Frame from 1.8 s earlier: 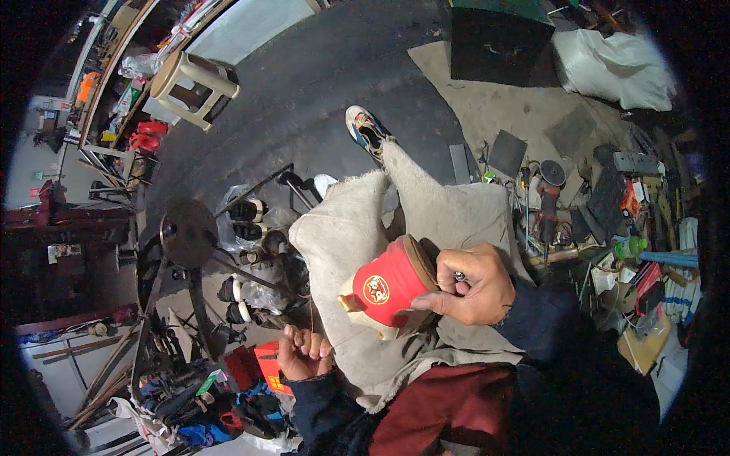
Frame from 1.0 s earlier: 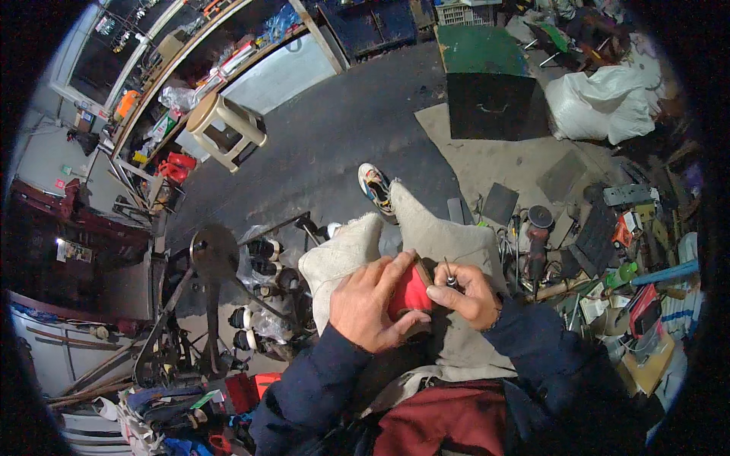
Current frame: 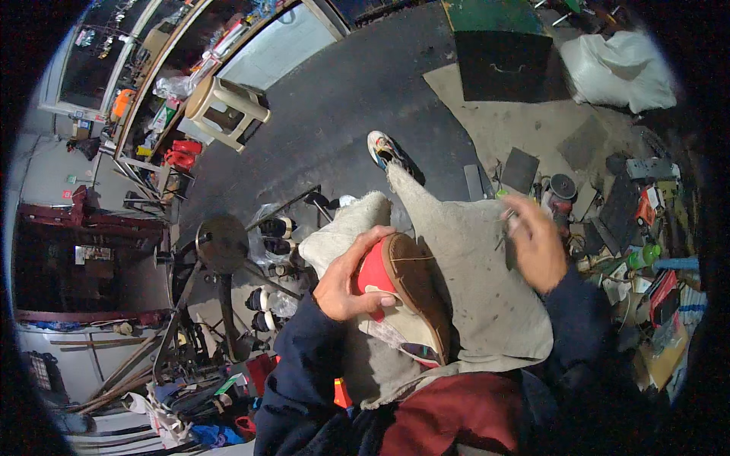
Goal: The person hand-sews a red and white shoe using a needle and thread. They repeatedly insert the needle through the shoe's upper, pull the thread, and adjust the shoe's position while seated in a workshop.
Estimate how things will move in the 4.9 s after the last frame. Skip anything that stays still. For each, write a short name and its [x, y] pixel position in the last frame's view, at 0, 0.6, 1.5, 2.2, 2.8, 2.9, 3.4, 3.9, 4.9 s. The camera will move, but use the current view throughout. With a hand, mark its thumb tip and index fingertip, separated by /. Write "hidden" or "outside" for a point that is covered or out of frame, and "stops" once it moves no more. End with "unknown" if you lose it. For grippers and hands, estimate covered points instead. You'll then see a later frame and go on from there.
red and white shoe: [404, 300] [400, 296] [389, 275] [403, 286] [437, 285] [440, 282] [454, 308] [471, 308] [459, 263]
sewing needle with metal handle: [508, 222] [428, 295] [409, 262] [463, 268] [498, 273] [503, 270] [517, 289] [527, 294] [476, 261]
tan sewing thread: [420, 259] [409, 252] hidden [330, 269] [327, 291] [327, 291] hidden hidden hidden
left hand: [393, 302]/[391, 231] [396, 302]/[390, 230] [400, 283]/[396, 226] [309, 293]/[313, 302] [424, 317]/[421, 286] [443, 303]/[444, 273] [469, 290]/[463, 262] [489, 291]/[486, 263] [462, 260]/[470, 239]
right hand: [511, 221]/[500, 206] [438, 305]/[412, 276] [430, 260]/[412, 262] [477, 272]/[453, 266] [509, 279]/[486, 269] [510, 279]/[489, 270] [524, 300]/[507, 287] [533, 303]/[522, 293] [475, 262]/[482, 254]

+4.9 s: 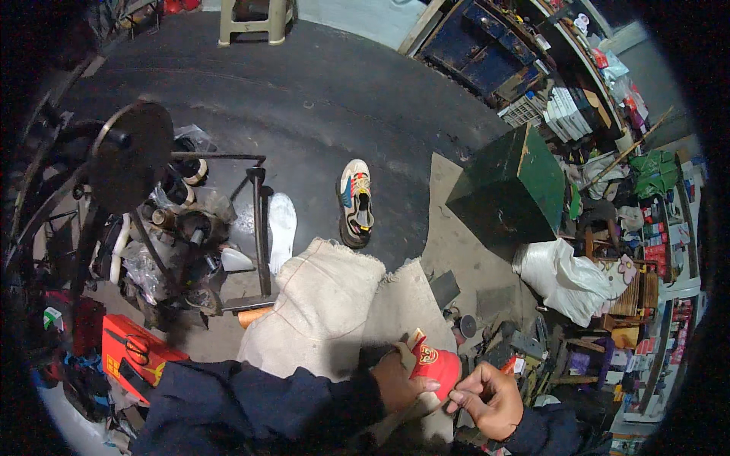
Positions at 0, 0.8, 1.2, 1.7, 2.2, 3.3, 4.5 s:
red and white shoe: [424, 382] [419, 408] [409, 400] [413, 404] [423, 411] [421, 405] [411, 399]
sewing needle with metal handle: [455, 396] [469, 404] [467, 399] [468, 399] [468, 399] [470, 402] [468, 378]
tan sewing thread: hidden hidden hidden [424, 418] hidden [395, 377] [370, 373]
left hand: [442, 389]/[436, 362] [429, 395]/[426, 380] [394, 386]/[394, 376] [399, 384]/[398, 389] [448, 405]/[442, 388] [430, 400]/[413, 399] [414, 386]/[406, 388]
right hand: [456, 396]/[462, 392] [467, 405]/[472, 398] [464, 403]/[467, 398] [464, 404]/[469, 396] [466, 403]/[467, 397] [464, 409]/[470, 399] [447, 387]/[471, 379]

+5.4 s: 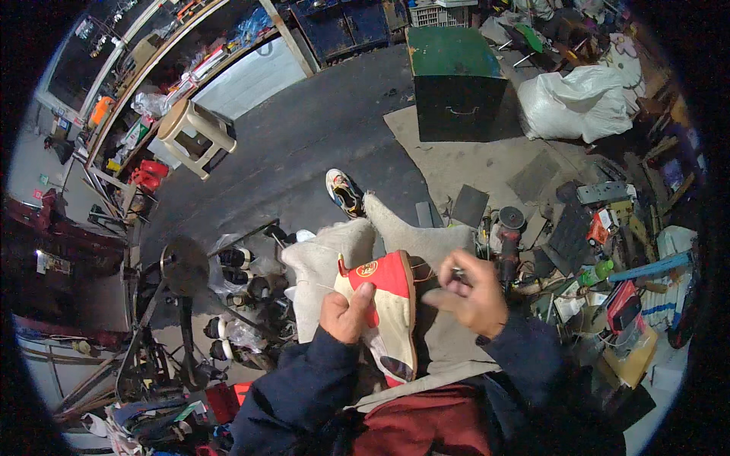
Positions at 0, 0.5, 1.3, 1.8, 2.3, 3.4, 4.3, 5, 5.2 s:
red and white shoe: [388, 313] [368, 309] [395, 317] [391, 315] [391, 319] [369, 310] [368, 311] [372, 312] [375, 310]
sewing needle with metal handle: [457, 275] [414, 264] [418, 296] [423, 279] [587, 223] [417, 271] [408, 280] [524, 251] [453, 296]
tan sewing thread: [422, 274] [328, 307] [407, 259] [401, 262] [438, 238] [273, 319] [291, 341] [408, 274] [409, 263]
left hand: [367, 289]/[374, 298] [261, 293]/[279, 317] [390, 291]/[396, 277] [380, 275]/[378, 274] [379, 272]/[379, 273] [203, 311]/[216, 317] [241, 343]/[246, 349] [361, 318]/[349, 285] [371, 294]/[366, 264]
right hand: [428, 299]/[450, 287] [379, 294]/[407, 273] [415, 304]/[413, 288] [423, 286]/[420, 280] [596, 206]/[581, 185] [380, 297]/[411, 285] [377, 294]/[403, 287] [523, 265]/[524, 250] [462, 309]/[454, 283]

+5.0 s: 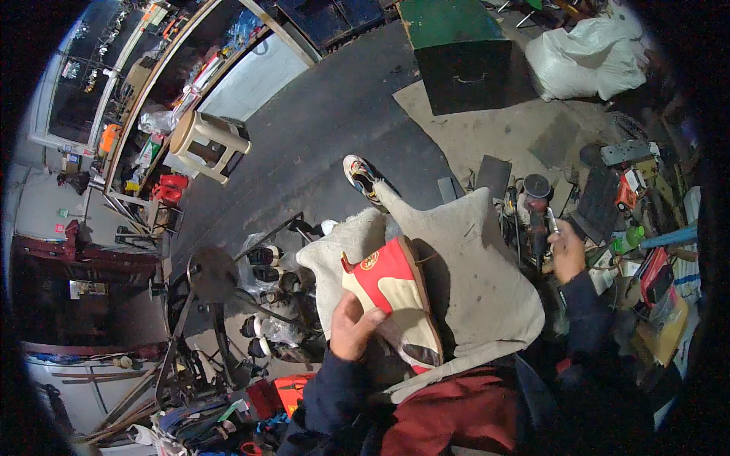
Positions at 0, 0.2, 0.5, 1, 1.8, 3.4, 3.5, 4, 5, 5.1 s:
red and white shoe: [395, 302] [399, 300] [391, 302] [393, 298] [390, 282] [409, 289] [411, 284] [395, 284] [420, 305] [421, 307]
sewing needle with metal handle: [552, 222] [479, 278] [429, 297] [429, 292] [421, 263] [450, 279] [443, 277] [433, 278] [467, 274] [470, 276]
left hand: [384, 310]/[370, 276] [392, 285]/[387, 252] [377, 282]/[374, 250] [383, 285]/[384, 255] [398, 288]/[402, 255] [420, 295]/[420, 264] [422, 293]/[424, 261] [405, 283]/[411, 257] [391, 292]/[395, 291] [385, 293]/[390, 295]
right hand: [552, 238]/[552, 220] [490, 291]/[479, 264] [440, 313]/[422, 282] [441, 304]/[421, 276] [433, 267]/[421, 262] [453, 282]/[454, 275] [444, 282]/[447, 276] [430, 283]/[434, 275] [463, 282]/[469, 273] [465, 282]/[470, 273]

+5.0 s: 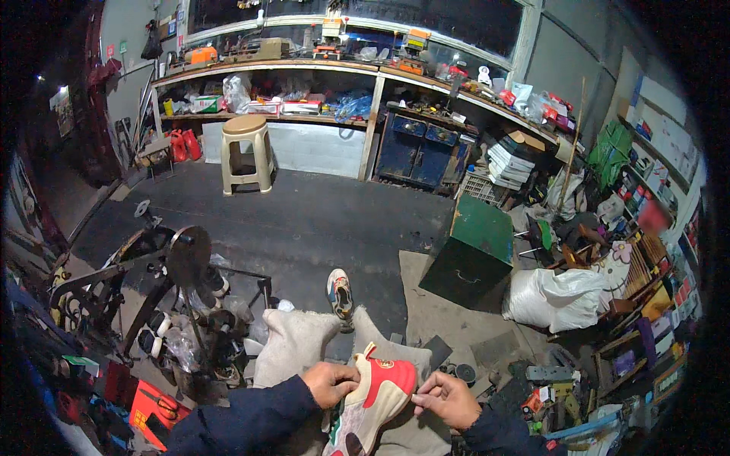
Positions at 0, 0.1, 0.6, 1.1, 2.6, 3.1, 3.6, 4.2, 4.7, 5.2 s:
red and white shoe: [372, 404] [373, 405] [375, 403] [376, 397] [379, 399] [374, 398] [371, 396] [368, 400] [354, 399] [348, 390]
sewing needle with metal handle: [420, 396] [421, 397] [420, 397] [417, 394] [424, 399] [432, 395] [440, 407] [450, 423] [403, 390] [389, 384]
tan sewing thread: hidden hidden hidden hidden [302, 384] [303, 386] [311, 372] [420, 399] [327, 370] [303, 353]
left hand: [354, 384]/[355, 385] [351, 382]/[352, 385] [354, 377]/[354, 381] [390, 387]/[390, 384] [384, 396]/[385, 392] [386, 394]/[387, 387] [369, 388]/[373, 381] [362, 380]/[365, 385] [298, 355]/[306, 368] [232, 296]/[237, 321]
right hand: [415, 399]/[420, 396] [416, 400]/[421, 396] [416, 400]/[420, 396] [412, 397]/[416, 395] [402, 410]/[422, 394] [411, 404]/[437, 397] [426, 413]/[434, 400] [454, 414]/[450, 419] [367, 399]/[394, 392] [354, 390]/[383, 379]

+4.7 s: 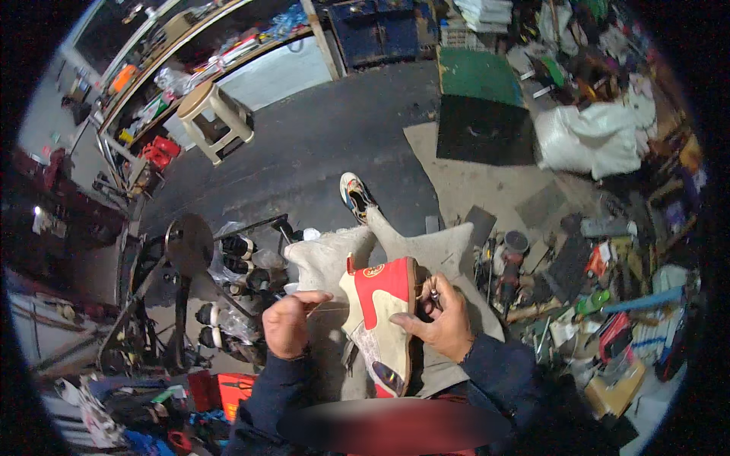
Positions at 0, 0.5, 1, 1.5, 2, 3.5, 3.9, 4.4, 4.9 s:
red and white shoe: [380, 323] [369, 315] [382, 314] [391, 322] [389, 324] [366, 313] [368, 313] [375, 312] [378, 313]
sewing needle with metal handle: [433, 296] [416, 292] [428, 291] [431, 296] [562, 241] [409, 308] [406, 308] [417, 304] [420, 300]
tan sewing thread: [333, 303] [307, 292] [408, 286] [403, 287] [401, 282] [283, 313] [283, 319] hidden hidden
left hand: [298, 299]/[314, 307] [230, 264]/[245, 285] [369, 316]/[372, 309] [381, 303]/[384, 296] [374, 284]/[376, 282] [229, 294]/[235, 302] [234, 306]/[242, 315] [318, 312]/[294, 295] [385, 314]/[383, 276]
right hand: [394, 319]/[425, 300] [376, 313]/[407, 289] [398, 307]/[417, 292] [427, 299]/[425, 288] [573, 218]/[558, 201] [376, 316]/[405, 314] [378, 311]/[403, 310] [396, 305]/[412, 309] [402, 301]/[413, 306]

